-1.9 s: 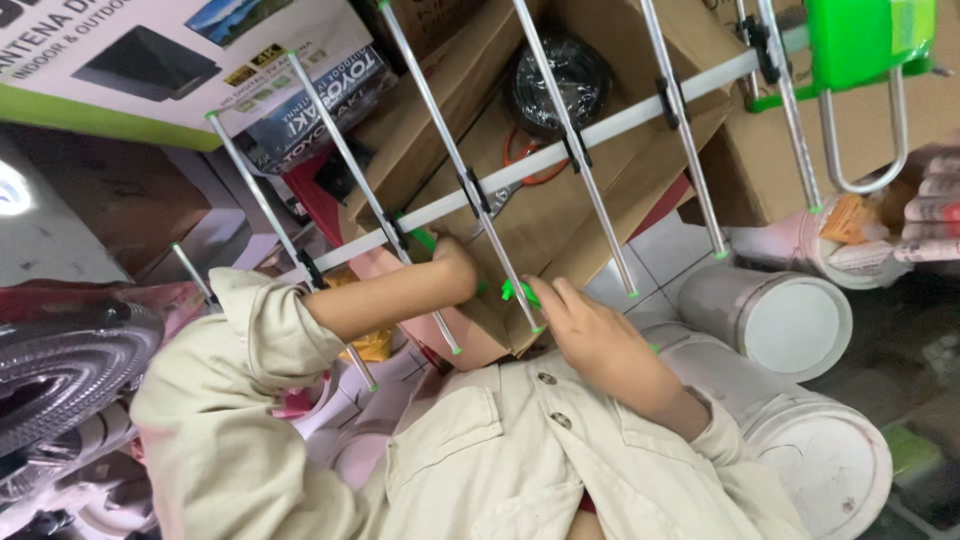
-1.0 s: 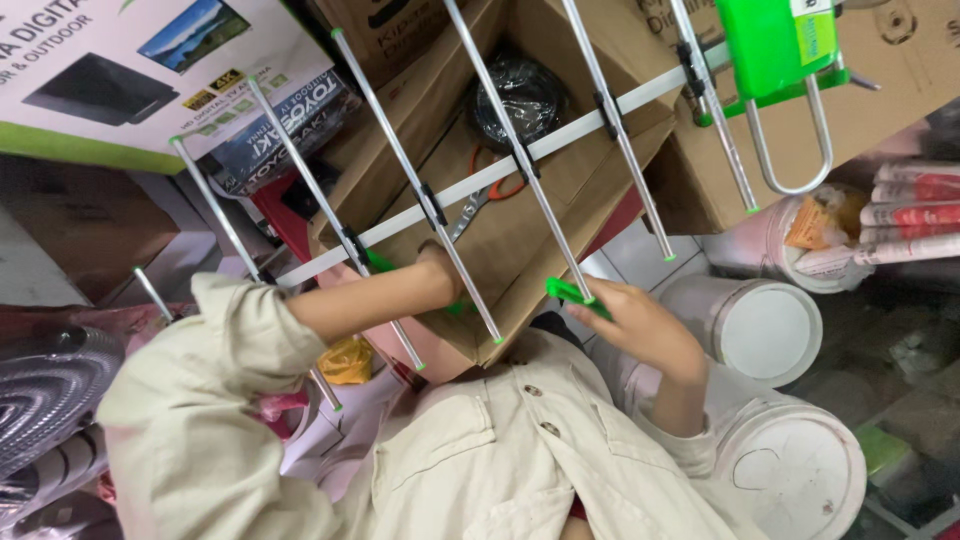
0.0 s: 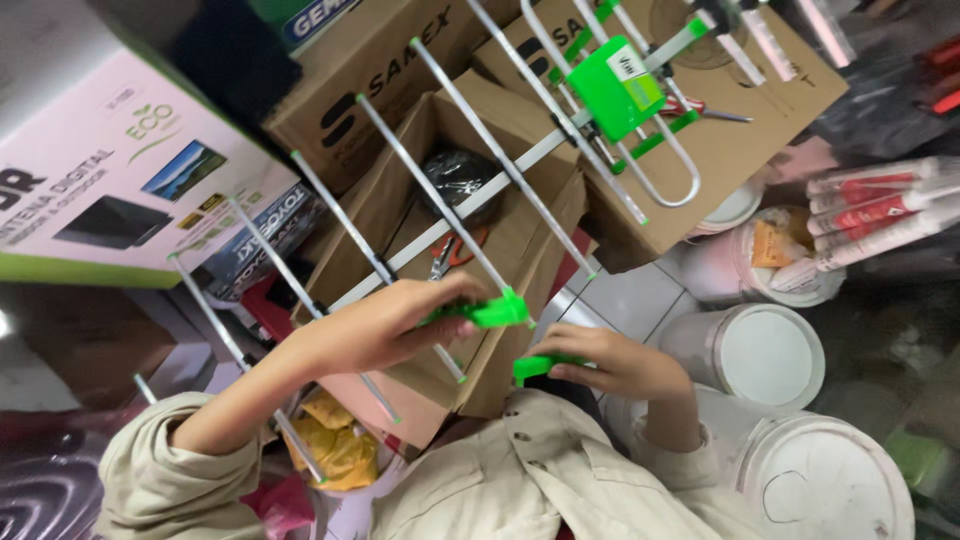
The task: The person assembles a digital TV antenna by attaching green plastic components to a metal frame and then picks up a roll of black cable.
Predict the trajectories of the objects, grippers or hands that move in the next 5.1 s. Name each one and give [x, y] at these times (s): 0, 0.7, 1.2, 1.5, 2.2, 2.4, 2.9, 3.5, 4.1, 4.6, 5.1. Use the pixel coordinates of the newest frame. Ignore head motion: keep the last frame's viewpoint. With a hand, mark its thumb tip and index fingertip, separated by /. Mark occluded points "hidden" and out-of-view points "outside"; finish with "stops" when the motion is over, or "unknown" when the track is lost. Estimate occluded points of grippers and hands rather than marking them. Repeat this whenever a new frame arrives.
aluminium TV antenna with green box: [615, 87] [615, 87] [615, 87] [615, 87] [573, 73] [569, 70] [565, 82] [562, 78] [549, 91] stops
long green plastic bracket: [477, 314] [584, 127] [597, 31] outside outside outside outside outside stops
long green plastic bracket: [543, 364] [772, 214] [812, 170] [799, 103] [760, 91] [767, 70] [760, 70] [761, 61] [805, 88] [812, 77] [752, 91]
left hand: [468, 332]/[488, 306] [594, 95]/[597, 77] outside/[606, 12] [667, 43]/[634, 29] outside outside outside outside outside outside outside
right hand: [553, 377]/[532, 358] [807, 201]/[807, 174] [830, 175]/[815, 137] [737, 106]/[784, 59] [722, 49]/[724, 39] [723, 42]/[725, 39] [727, 46]/[719, 48] [729, 59]/[718, 50] [796, 109]/[832, 51] [794, 99]/[833, 35] [735, 73]/[746, 47]

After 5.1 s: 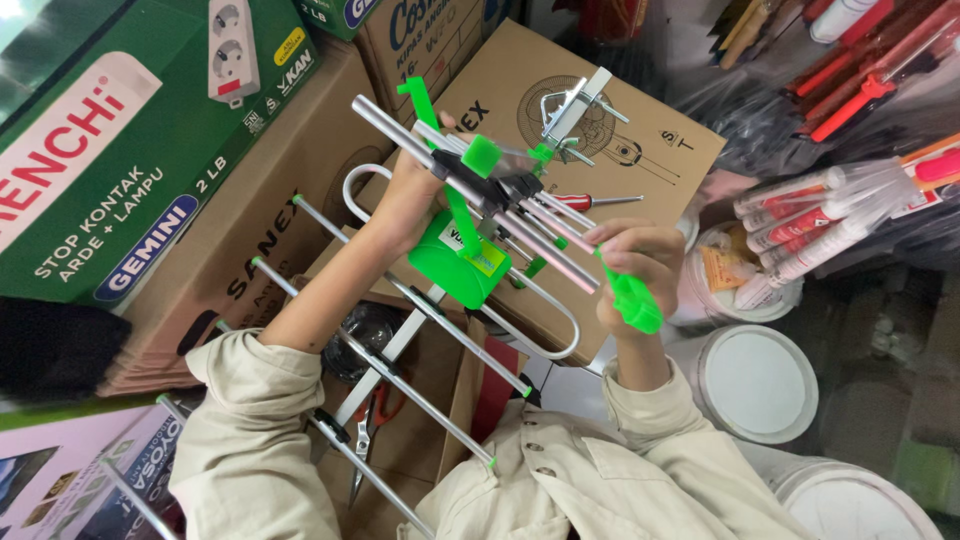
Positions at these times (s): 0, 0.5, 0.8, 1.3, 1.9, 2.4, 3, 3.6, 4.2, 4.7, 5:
long green plastic bracket: [629, 293] [633, 292] [626, 295] [624, 296] [616, 290] [613, 281] [619, 271] [626, 275] [641, 294] [626, 291] [623, 289]
left hand: [465, 159]/[453, 125] [467, 158]/[456, 125] [466, 158]/[456, 126] [467, 157]/[458, 127] [471, 161]/[461, 128] [473, 162]/[460, 132] [473, 159]/[461, 134] [473, 161]/[461, 135] [491, 168]/[478, 145] [482, 170]/[471, 147] [480, 172]/[470, 147]
right hand: [607, 278]/[609, 251] [615, 285]/[616, 253] [604, 288]/[609, 257] [594, 280]/[607, 255] [588, 281]/[601, 253] [589, 283]/[595, 246] [594, 271]/[588, 216] [592, 234]/[604, 220] [581, 228]/[580, 197] [605, 251]/[614, 227] [604, 247]/[613, 227]

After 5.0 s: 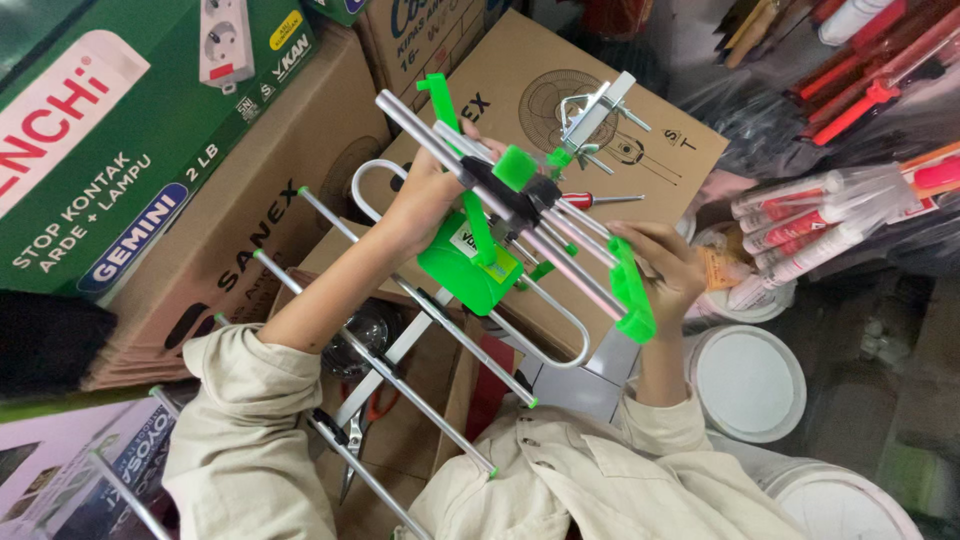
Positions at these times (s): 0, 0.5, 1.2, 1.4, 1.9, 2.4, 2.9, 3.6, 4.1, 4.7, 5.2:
long green plastic bracket: [462, 171] [462, 164] [467, 165] [468, 169] [471, 164] [479, 166] [472, 163] [470, 165] [448, 159] [443, 141] [446, 142]
long green plastic bracket: [630, 289] [632, 279] [623, 294] [616, 296] [633, 281] [640, 283] [641, 275] [642, 281] stops
left hand: [487, 164]/[477, 137] [487, 161]/[479, 135] [492, 162]/[484, 128] [491, 160]/[486, 128] [491, 157]/[485, 119] [501, 162]/[496, 117] [504, 166]/[492, 124] [497, 162]/[491, 125] [412, 110]/[472, 127] [408, 112]/[440, 106] [409, 113]/[442, 106]
right hand: [612, 247]/[622, 226] [617, 239]/[624, 221] [571, 246]/[588, 207] [566, 258]/[584, 207] [584, 240]/[594, 202] [593, 234]/[598, 203] [588, 224]/[592, 206] [584, 220]/[587, 202] [608, 243]/[613, 225] [600, 229]/[601, 212] [590, 227]/[589, 206]

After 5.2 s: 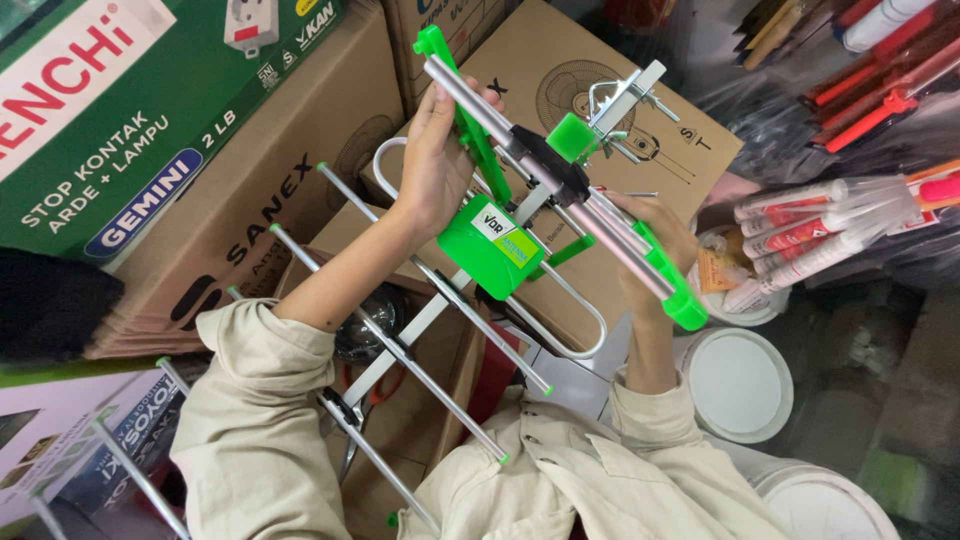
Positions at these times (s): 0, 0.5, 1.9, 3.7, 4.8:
long green plastic bracket: [471, 123] [475, 124] [455, 139] [449, 85] [412, 53]
left hand: [436, 90]/[468, 86] [445, 89]/[476, 84] [424, 84]/[446, 90] [438, 80]/[422, 52] [393, 58]/[373, 16]
right hand: [614, 219]/[615, 198] [616, 215]/[619, 199] [622, 224]/[634, 213] [605, 252]/[643, 206] [625, 241]/[638, 207]

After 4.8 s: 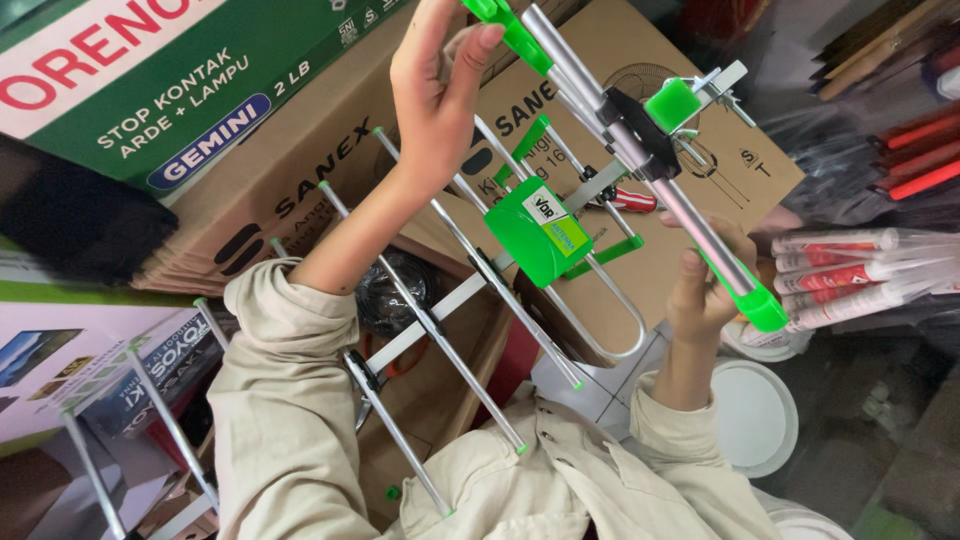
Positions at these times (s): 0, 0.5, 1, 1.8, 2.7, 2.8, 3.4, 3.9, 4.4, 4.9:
aluminium TV antenna with green box: [537, 231] [538, 231] [537, 233] [538, 234] [540, 235] [539, 235] [537, 231] [545, 234] [560, 234] [554, 236]
long green plastic bracket: [513, 30] [517, 40] [519, 45] [516, 45] [537, 40] [537, 40] [531, 30] [535, 26] [524, 5] [551, 29]
long green plastic bracket: [746, 289] [745, 291] [744, 294] [744, 299] [747, 303] [746, 303] [732, 290] [741, 297] [757, 301] [757, 313]
left hand: [493, 33]/outside [509, 50]/[505, 3] [509, 53]/outside [510, 55]/outside [530, 37]/outside [530, 35]/outside [499, 13]/outside [510, 8]/[538, 1] [519, 10]/outside [527, 2]/[561, 11]
right hand: [688, 254]/[706, 222] [688, 254]/[706, 223] [687, 250]/[700, 224] [687, 252]/[695, 227] [687, 254]/[697, 229] [685, 254]/[696, 230] [679, 247]/[686, 226] [746, 331]/[761, 246] [739, 314]/[725, 254] [752, 322]/[731, 267]

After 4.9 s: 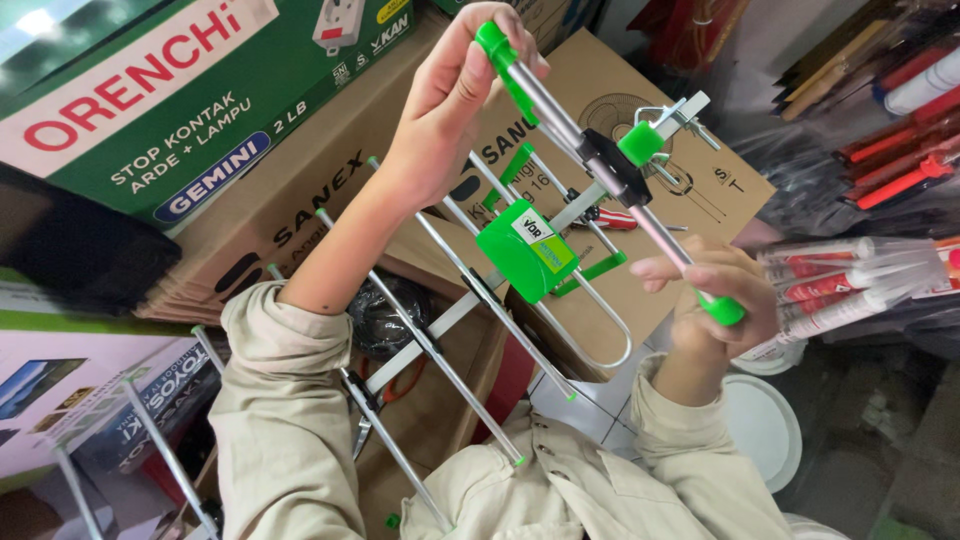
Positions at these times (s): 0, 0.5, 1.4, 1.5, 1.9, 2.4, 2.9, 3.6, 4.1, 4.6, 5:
long green plastic bracket: [720, 307] [714, 312] [723, 311] [728, 314] [727, 321] [721, 319] [732, 319] [746, 322] [733, 317] [720, 315] [719, 317]
left hand: [483, 51]/[515, 57] [477, 53]/[508, 60] [474, 65]/[508, 66] [476, 72]/[511, 63] [482, 71]/[516, 67] [491, 63]/[524, 64] [497, 71]/[529, 65] [508, 73]/[530, 57] [496, 82]/[529, 50] [521, 124]/[535, 95] [521, 121]/[528, 99]
right hand: [716, 316]/[693, 268] [720, 334]/[690, 278] [732, 331]/[702, 277] [736, 333]/[706, 279] [723, 334]/[701, 284] [718, 318]/[696, 284] [737, 328]/[707, 280] [750, 340]/[723, 283] [741, 335]/[708, 279] [730, 332]/[696, 279] [727, 336]/[697, 280]

